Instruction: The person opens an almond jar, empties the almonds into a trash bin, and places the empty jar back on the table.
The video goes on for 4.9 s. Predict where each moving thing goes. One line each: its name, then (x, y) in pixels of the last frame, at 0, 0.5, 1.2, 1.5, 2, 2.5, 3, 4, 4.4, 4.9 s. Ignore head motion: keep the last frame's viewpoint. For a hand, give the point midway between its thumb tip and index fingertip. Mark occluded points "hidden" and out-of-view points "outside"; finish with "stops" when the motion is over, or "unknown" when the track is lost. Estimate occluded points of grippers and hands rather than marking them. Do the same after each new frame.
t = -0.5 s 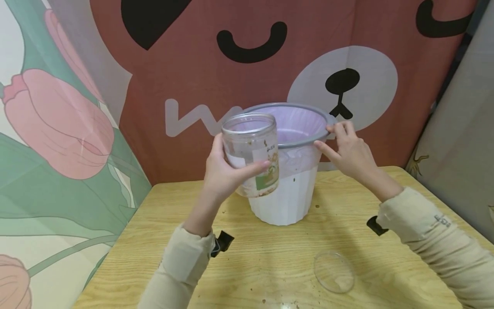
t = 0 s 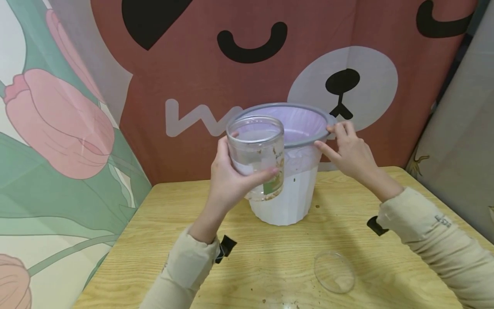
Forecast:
clear plastic almond jar: (257, 158) (264, 166) (276, 184) (278, 189) (283, 198) (287, 205) (287, 211) (291, 223) (291, 226) (289, 228)
left hand: (260, 151) (268, 163) (280, 185) (283, 190) (287, 200) (291, 208) (291, 214) (295, 226) (295, 228) (293, 231)

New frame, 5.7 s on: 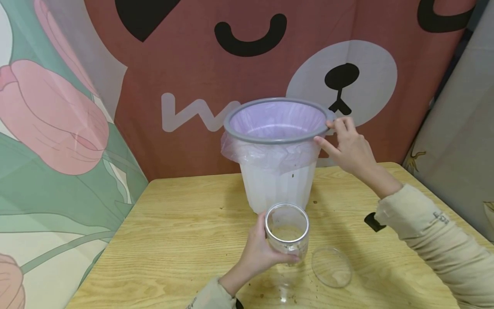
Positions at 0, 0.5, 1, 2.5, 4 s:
clear plastic almond jar: (287, 233) (288, 237) (290, 241) (292, 249) (288, 250)
left hand: (291, 234) (293, 237) (294, 242) (293, 251) (290, 250)

